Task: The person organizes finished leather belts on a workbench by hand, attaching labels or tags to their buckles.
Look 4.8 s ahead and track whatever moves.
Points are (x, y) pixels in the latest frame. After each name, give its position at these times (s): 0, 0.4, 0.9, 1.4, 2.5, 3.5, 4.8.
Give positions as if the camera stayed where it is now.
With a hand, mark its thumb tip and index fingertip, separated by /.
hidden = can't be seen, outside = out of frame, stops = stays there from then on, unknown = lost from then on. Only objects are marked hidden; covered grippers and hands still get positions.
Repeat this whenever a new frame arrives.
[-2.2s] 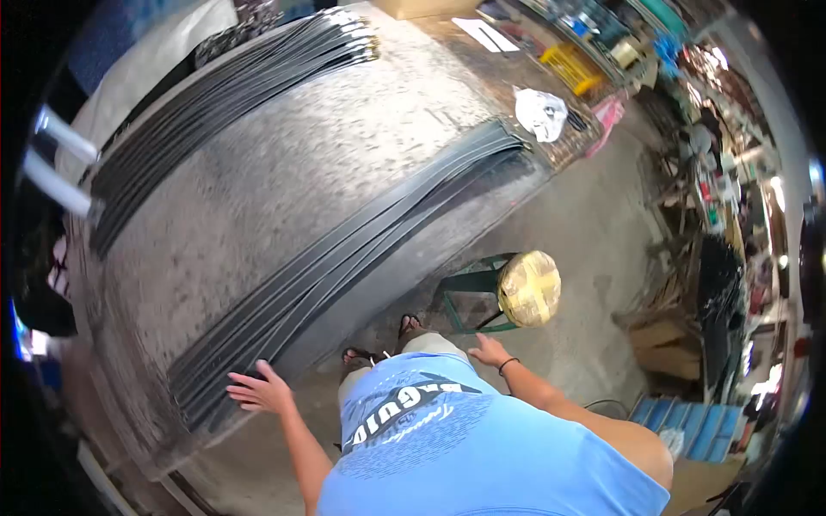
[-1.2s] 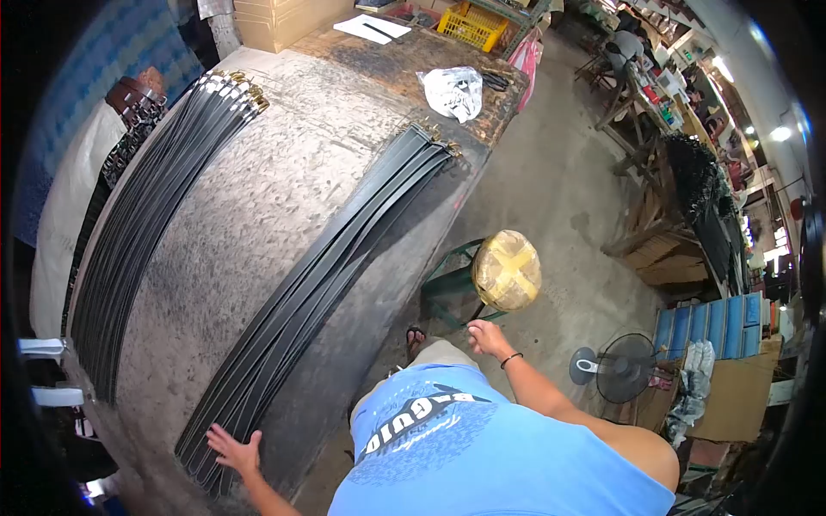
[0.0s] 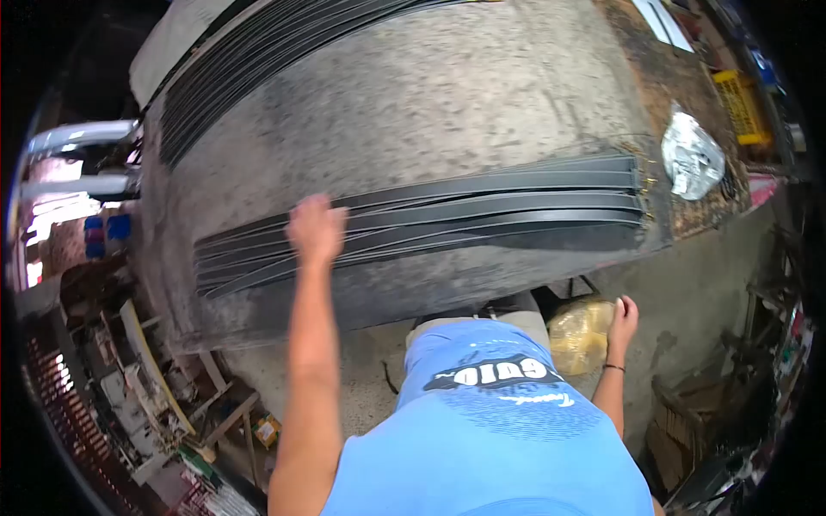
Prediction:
green stool with yellow taped seat: (581, 335) (609, 328) hidden hidden hidden hidden hidden
bundle of untagged black belts: (400, 223) (400, 223) (418, 219) (407, 203) (383, 165) stops
black belt with gold buckle: hidden hidden hidden hidden (497, 244) (534, 269) (544, 275)
left hand: (343, 219)/(324, 205) (397, 244)/(388, 237) (544, 231)/(541, 198) (544, 217)/(538, 184) (583, 234)/(585, 228) (398, 286)/(388, 263) (626, 245)/(625, 224)
right hand: (621, 301)/(623, 297) (651, 252)/(646, 249) (639, 202)/(642, 195) (644, 189)/(663, 154) (724, 216)/(719, 205) (671, 239)/(667, 228) (695, 171)/(697, 167)

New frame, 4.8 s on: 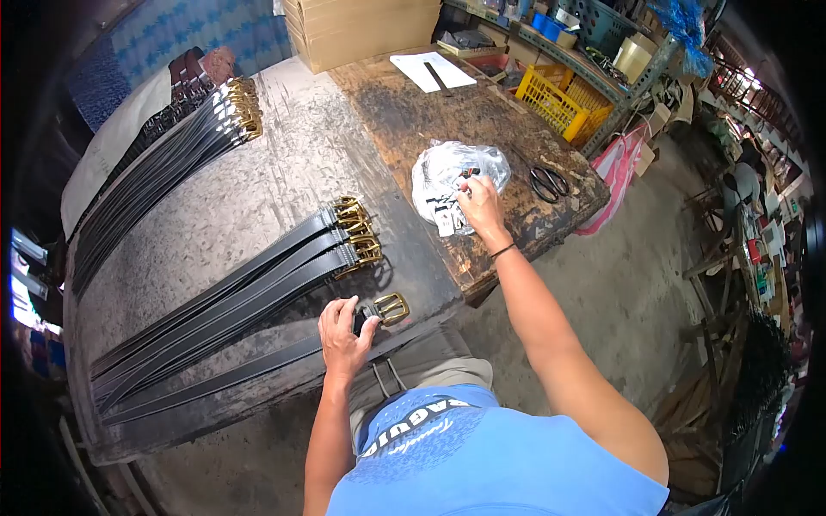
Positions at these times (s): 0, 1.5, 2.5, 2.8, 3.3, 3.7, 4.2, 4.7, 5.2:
black belt with gold buckle: (245, 372) (246, 370) (242, 372) (241, 373) (203, 391) (209, 392) (229, 378) (243, 371) (247, 368)
small white label tag: (465, 188) hidden (356, 333) (357, 332) (364, 332) (367, 326) (345, 323) (355, 323) (367, 315)
left hand: (373, 321)/(354, 298) (327, 342)/(328, 347) (368, 333)/(360, 321) (355, 325)/(351, 313) (360, 323)/(359, 319) (361, 325)/(358, 320) (347, 324)/(335, 310) (353, 338)/(348, 325) (371, 331)/(358, 312)
right hand: (461, 193)/(465, 188) (391, 314)/(389, 307) (382, 301)/(385, 297) (368, 311)/(369, 305) (369, 318)/(362, 312) (368, 319)/(358, 311) (383, 302)/(380, 295) (398, 320)/(398, 312) (398, 318)/(399, 311)

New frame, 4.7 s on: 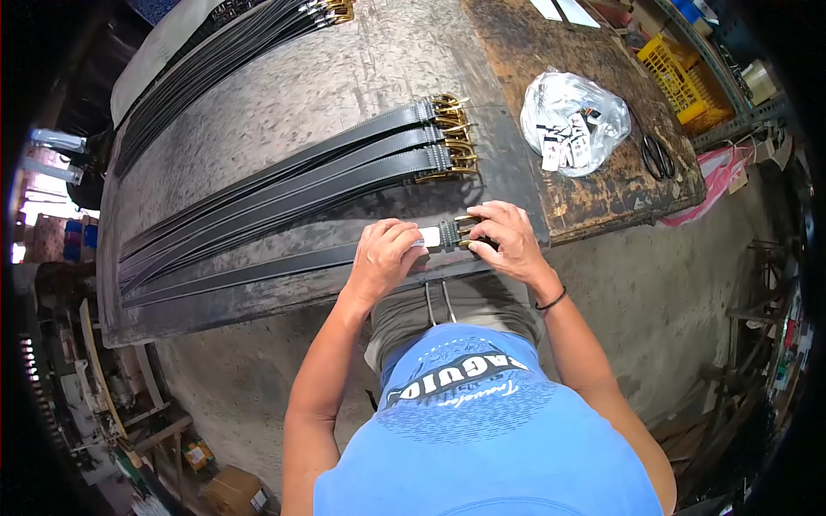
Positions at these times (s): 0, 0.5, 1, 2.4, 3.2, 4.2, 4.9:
bundle of untagged black belts: (271, 191) (271, 191) (271, 191) (253, 164) (248, 150) stops
black belt with gold buckle: (284, 266) (289, 263) (283, 264) (261, 276) (253, 238) (272, 232) (272, 232)
small white label tag: (429, 237) (443, 232) (451, 228) (429, 174) stops
left hand: (420, 253)/(419, 237) (443, 251)/(434, 226) (438, 248)/(430, 217) (256, 201)/(218, 188) (303, 219)/(257, 194) (284, 263)/(254, 238) (414, 187)/(407, 167)
right hand: (477, 247)/(480, 237) (478, 245)/(481, 237) (478, 244)/(480, 233) (427, 123)/(418, 78) (407, 111)/(391, 85) (459, 224)/(453, 192) outside

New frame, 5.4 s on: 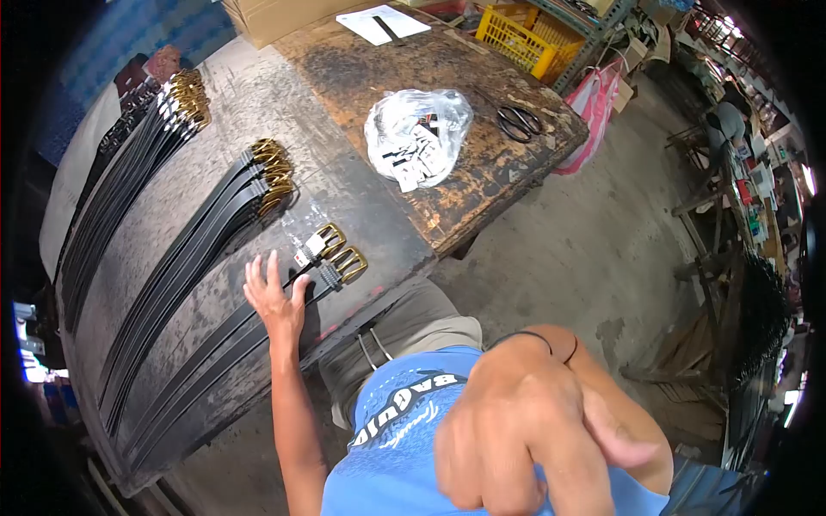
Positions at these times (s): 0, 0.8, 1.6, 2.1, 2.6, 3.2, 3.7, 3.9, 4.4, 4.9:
small white label tag: hidden (405, 176) (402, 189) (386, 223) (335, 341) (322, 324) (313, 312) (309, 307) (321, 292) (325, 294)
left hand: (303, 280)/(278, 255) (313, 308)/(299, 295) (315, 309)/(301, 297) (315, 307)/(303, 295) (314, 314)/(325, 311) (300, 299)/(291, 302) (321, 281)/(311, 282) (310, 278)/(312, 284) (312, 282)/(313, 273) (317, 281)/(319, 280)
right hand: (661, 425)/outside (395, 189)/(415, 168) (396, 203)/(409, 172) (382, 226)/(383, 213) (345, 353)/(342, 333) (346, 266)/(343, 257) (342, 262)/(343, 256) (343, 255)/(345, 251) (325, 265)/(325, 261) (331, 276)/(321, 267)

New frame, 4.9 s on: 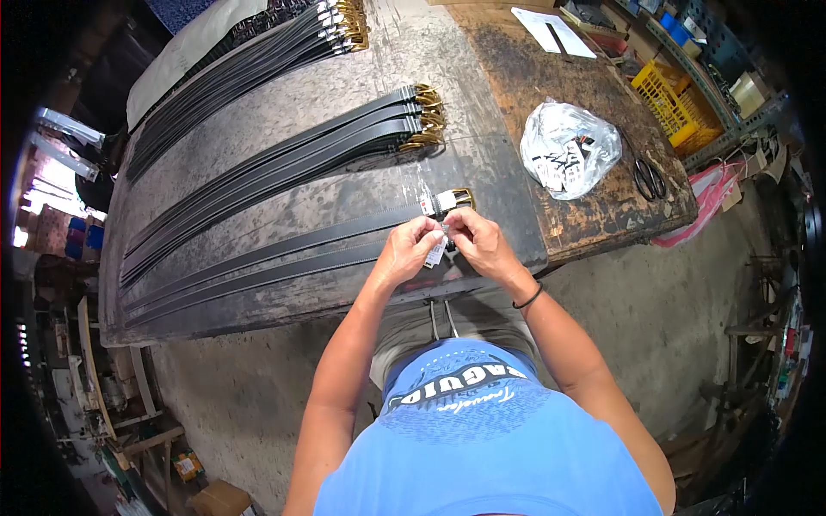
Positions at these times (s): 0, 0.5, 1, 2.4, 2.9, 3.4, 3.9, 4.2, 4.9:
black belt with gold buckle: (288, 271) (289, 270) (292, 269) (269, 273) (256, 274) (249, 278) (256, 261) (280, 256) (290, 246)
small white label tag: (436, 249) (438, 250) (429, 239) (435, 214) stops
left hand: (439, 233)/(439, 234) (441, 237)/(438, 230) (426, 251)/(423, 240) outside outside (223, 294)/(189, 302) (219, 276)/(186, 276) (213, 275)/(183, 275) (262, 273)/(217, 261)
right hand: (455, 235)/(449, 222) (454, 233)/(454, 223) (479, 245)/(482, 236) (475, 232)/(475, 225) (477, 230)/(479, 224) (477, 233)/(479, 226) (473, 229)/(475, 221) (466, 218)/(468, 209) (413, 144)/(403, 117)

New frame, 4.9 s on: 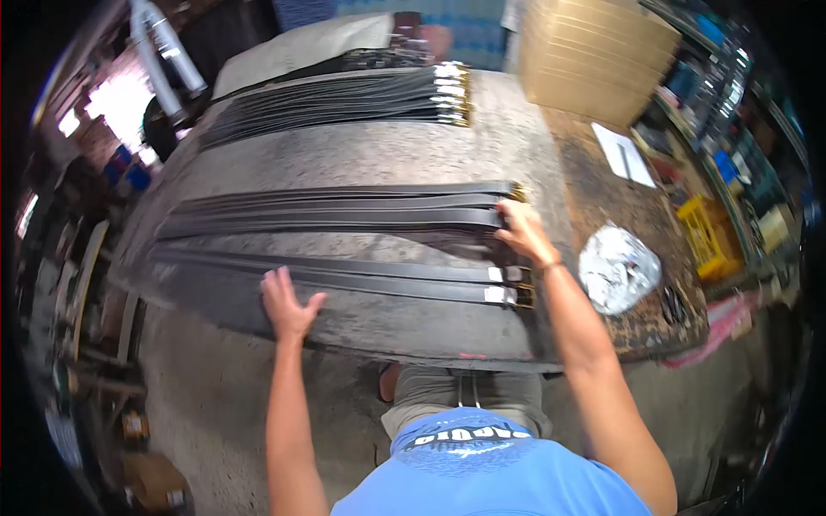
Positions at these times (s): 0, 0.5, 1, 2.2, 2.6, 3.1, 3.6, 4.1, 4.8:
black belt with gold buckle: (342, 219) (315, 298) (372, 309) (388, 313) (390, 313) (393, 312) (393, 312) (374, 311) (381, 310)
small white label tag: hidden hidden hidden hidden (637, 263) (555, 324) hidden hidden (484, 319)
left hand: (326, 296)/(285, 266) (402, 302)/(393, 286) (344, 312)/(331, 297) (509, 340)/(505, 309) (510, 340)/(503, 310) (515, 335)/(520, 319) (504, 362)/(504, 360) (472, 324)/(465, 323) (499, 326)/(494, 323)
right hand: (499, 234)/(500, 208) (621, 313)/(620, 279) (560, 343)/(564, 317) (620, 266)/(619, 266) (637, 260)/(636, 260) (559, 323)/(559, 318) (516, 360)/(522, 340) (525, 330)/(527, 321) (528, 319)/(531, 316)

